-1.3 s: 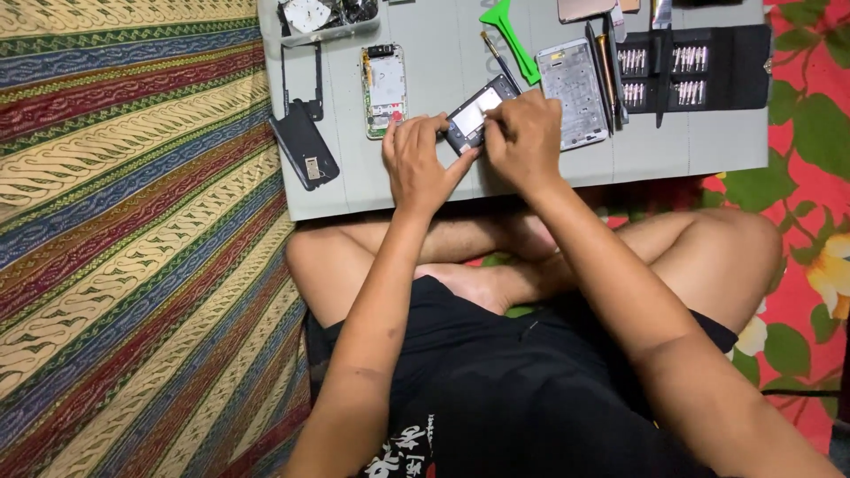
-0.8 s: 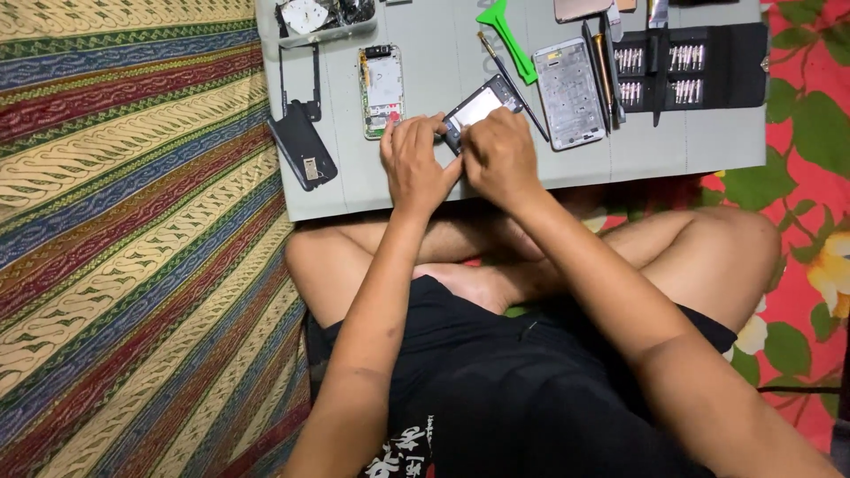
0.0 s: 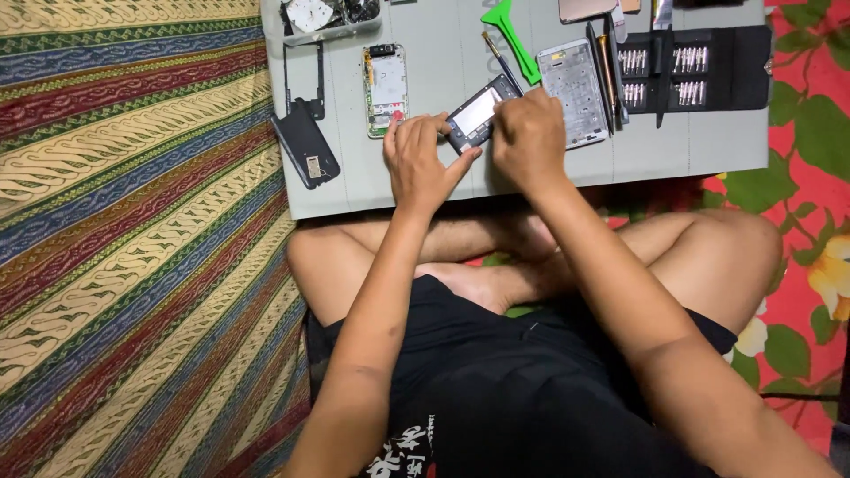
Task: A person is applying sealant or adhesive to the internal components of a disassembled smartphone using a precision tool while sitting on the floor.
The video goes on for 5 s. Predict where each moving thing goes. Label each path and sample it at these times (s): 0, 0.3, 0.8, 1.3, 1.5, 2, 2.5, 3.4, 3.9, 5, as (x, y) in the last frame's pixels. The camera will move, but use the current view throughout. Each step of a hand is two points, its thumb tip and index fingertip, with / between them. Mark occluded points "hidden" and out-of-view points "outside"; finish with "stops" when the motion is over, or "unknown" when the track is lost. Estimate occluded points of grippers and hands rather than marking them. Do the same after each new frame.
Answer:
thin precision tool: hidden hidden (481, 126) hidden hidden hidden (480, 137) (481, 137) (495, 129) (493, 97)
right hand: (497, 114)/(497, 120) (467, 141)/(471, 148) (484, 123)/(486, 126) (496, 112)/(495, 115) (502, 112)/(503, 117) (467, 148)/(473, 150) (476, 144)/(474, 139) (483, 146)/(482, 143) (495, 136)/(490, 135) (486, 113)/(478, 99)

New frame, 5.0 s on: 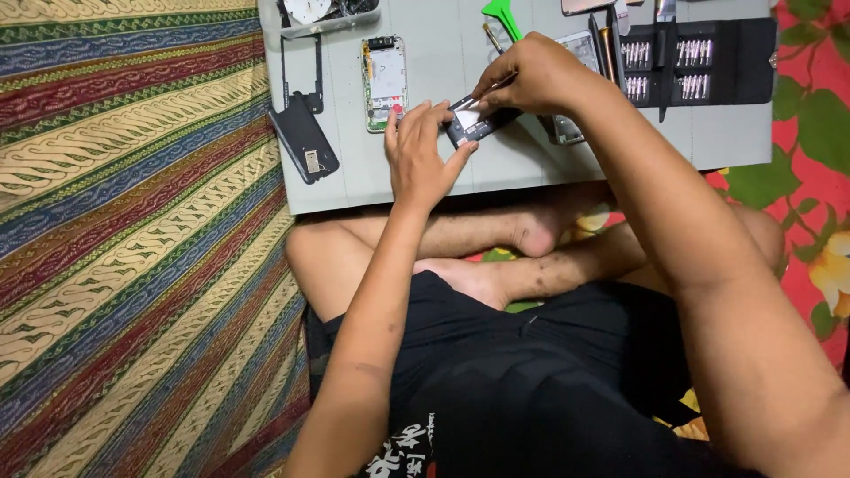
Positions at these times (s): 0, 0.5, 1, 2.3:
thin precision tool: (493, 89) (495, 109) (496, 101) (505, 95)
right hand: (486, 105)/(478, 91) (496, 119)/(485, 109) (492, 114)/(486, 100) (495, 110)/(491, 95)

